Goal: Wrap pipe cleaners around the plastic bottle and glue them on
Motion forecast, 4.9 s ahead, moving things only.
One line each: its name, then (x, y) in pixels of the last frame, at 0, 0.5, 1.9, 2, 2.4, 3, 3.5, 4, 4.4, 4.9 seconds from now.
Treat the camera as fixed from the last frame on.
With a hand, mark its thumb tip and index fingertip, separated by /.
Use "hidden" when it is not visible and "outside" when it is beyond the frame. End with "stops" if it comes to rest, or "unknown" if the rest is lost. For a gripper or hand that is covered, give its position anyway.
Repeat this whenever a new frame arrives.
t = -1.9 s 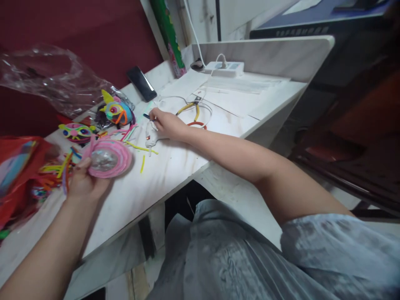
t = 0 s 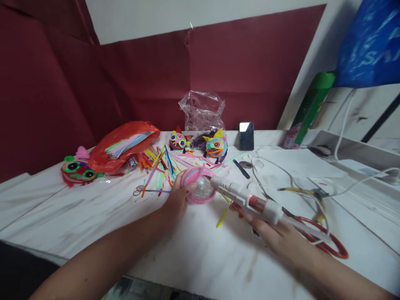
clear plastic bottle wrapped in pink pipe cleaners: (199, 186) (198, 185) (196, 180) (196, 180) (196, 180) (196, 181) (194, 178) (197, 180) (199, 183) (202, 188)
white hot glue gun: (249, 201) (246, 203) (247, 203) (248, 202) (248, 202) (245, 207) (250, 199) (242, 194) (240, 199) hidden
left hand: (196, 184)/(190, 168) (197, 185)/(191, 170) (196, 185)/(186, 168) (195, 185)/(185, 168) (196, 186)/(186, 169) (197, 186)/(186, 169) (192, 182)/(182, 166) (192, 183)/(186, 167) (201, 190)/(189, 169) (206, 197)/(195, 172)
right hand: (243, 212)/(234, 210) (242, 215)/(236, 217) (243, 216)/(239, 221) (245, 215)/(241, 220) (245, 216)/(241, 221) (241, 219)/(236, 224) (248, 212)/(240, 219) (250, 201)/(249, 200) (250, 188)/(242, 180) (225, 189)/(214, 184)

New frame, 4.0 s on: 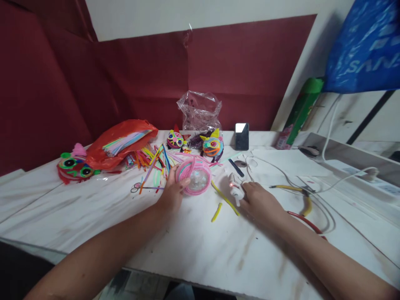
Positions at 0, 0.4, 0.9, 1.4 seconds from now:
clear plastic bottle wrapped in pink pipe cleaners: (194, 177) (196, 180) (199, 184) (200, 184)
left hand: (189, 179)/(183, 164) (197, 186)/(186, 167) (202, 192)/(192, 169) (203, 193)/(192, 168)
right hand: (243, 197)/(242, 197) (243, 184)/(236, 177) (220, 185)/(210, 181) (218, 187)/(219, 191)

